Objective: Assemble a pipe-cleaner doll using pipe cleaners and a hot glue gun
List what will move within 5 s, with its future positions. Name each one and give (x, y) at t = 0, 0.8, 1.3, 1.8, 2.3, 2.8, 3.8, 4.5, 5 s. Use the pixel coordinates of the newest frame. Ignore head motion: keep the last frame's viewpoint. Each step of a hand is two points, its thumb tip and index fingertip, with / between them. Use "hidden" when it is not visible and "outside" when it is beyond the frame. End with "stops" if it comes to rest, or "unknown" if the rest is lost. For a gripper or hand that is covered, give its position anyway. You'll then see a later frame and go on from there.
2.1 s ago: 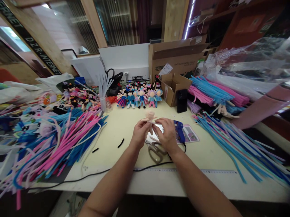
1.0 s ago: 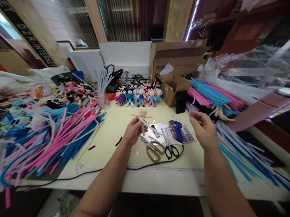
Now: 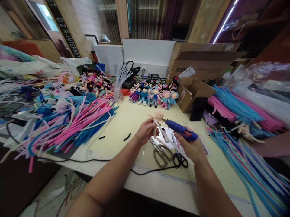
right hand: (174, 133)/(176, 134) (173, 135)/(177, 139) (172, 135)/(177, 139) (172, 134)/(177, 139) (172, 134)/(178, 140) stops

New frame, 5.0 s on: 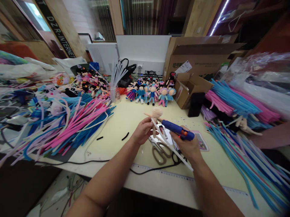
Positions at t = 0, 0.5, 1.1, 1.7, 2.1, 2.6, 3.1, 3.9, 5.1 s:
blue hot glue gun: (179, 131) (178, 131) (195, 130) (194, 139) (197, 143) stops
right hand: (170, 132)/(177, 137) (169, 133)/(176, 136) (189, 132)/(189, 133) (193, 140)/(199, 134) (162, 140)/(164, 134) (165, 126)/(166, 129) (165, 124)/(168, 128) (165, 123)/(171, 127) (166, 123)/(167, 121)

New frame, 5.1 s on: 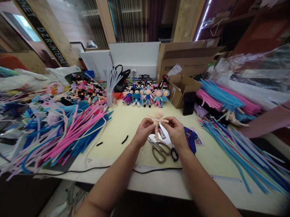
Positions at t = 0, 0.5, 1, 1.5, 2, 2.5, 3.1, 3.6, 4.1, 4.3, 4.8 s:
beige pipe-cleaner doll with white stem: (157, 121) (156, 121) (155, 121) (157, 122) (158, 122) (158, 122) (159, 122) (166, 132) (166, 139) (161, 130) (157, 123)
left hand: (156, 124)/(152, 123) (156, 127)/(150, 120) (155, 123)/(152, 121) (157, 124)/(154, 122) (156, 124)/(150, 118) (154, 124)/(154, 122) (155, 125)/(149, 113) (163, 135)/(161, 118) (162, 145)/(167, 125) (159, 137)/(162, 120) (157, 127)/(156, 122)
right hand: (162, 122)/(163, 121) (159, 124)/(159, 123) (158, 125)/(159, 121) (160, 125)/(160, 122) (161, 124)/(161, 123) (160, 125)/(160, 123) (197, 139)/(197, 139) (183, 121)/(179, 119) (169, 123)/(169, 126) (197, 122)/(196, 133) unknown

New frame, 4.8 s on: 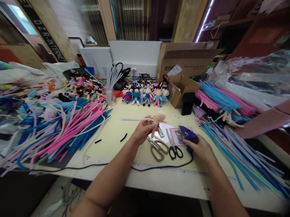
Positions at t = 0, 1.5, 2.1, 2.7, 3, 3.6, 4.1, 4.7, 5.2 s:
beige pipe-cleaner doll with white stem: (157, 121) (155, 119) (155, 119) (156, 119) (152, 118) stops
blue hot glue gun: hidden (187, 123) (186, 125) (186, 125) (178, 128) (169, 130) stops
left hand: (157, 125)/(155, 120) (152, 123)/(153, 119) (152, 123)/(154, 117) (152, 123)/(153, 118) stops

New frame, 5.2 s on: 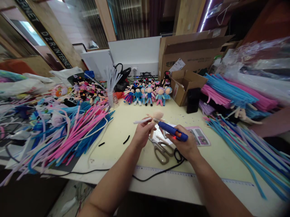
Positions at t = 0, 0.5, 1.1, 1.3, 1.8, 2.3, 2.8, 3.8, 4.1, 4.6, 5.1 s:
beige pipe-cleaner doll with white stem: (155, 120) (154, 119) (154, 119) (154, 119) (153, 118) (153, 118) (151, 117) (159, 124) stops
blue hot glue gun: (173, 132) (173, 132) (174, 132) (174, 132) (174, 131) (174, 131) (183, 130) hidden hidden (198, 142) (198, 142)
left hand: (155, 123)/(153, 120) (155, 123)/(153, 120) (154, 123)/(152, 119) (154, 122)/(152, 119) (154, 123)/(152, 120) (153, 122)/(151, 120) (151, 121)/(148, 119) (160, 127)/(158, 124) stops
right hand: (167, 134)/(172, 135) (168, 134)/(173, 136) (168, 134)/(174, 135) (168, 134)/(174, 135) (168, 133)/(174, 135) (168, 134)/(174, 135) (176, 133)/(183, 136) unknown

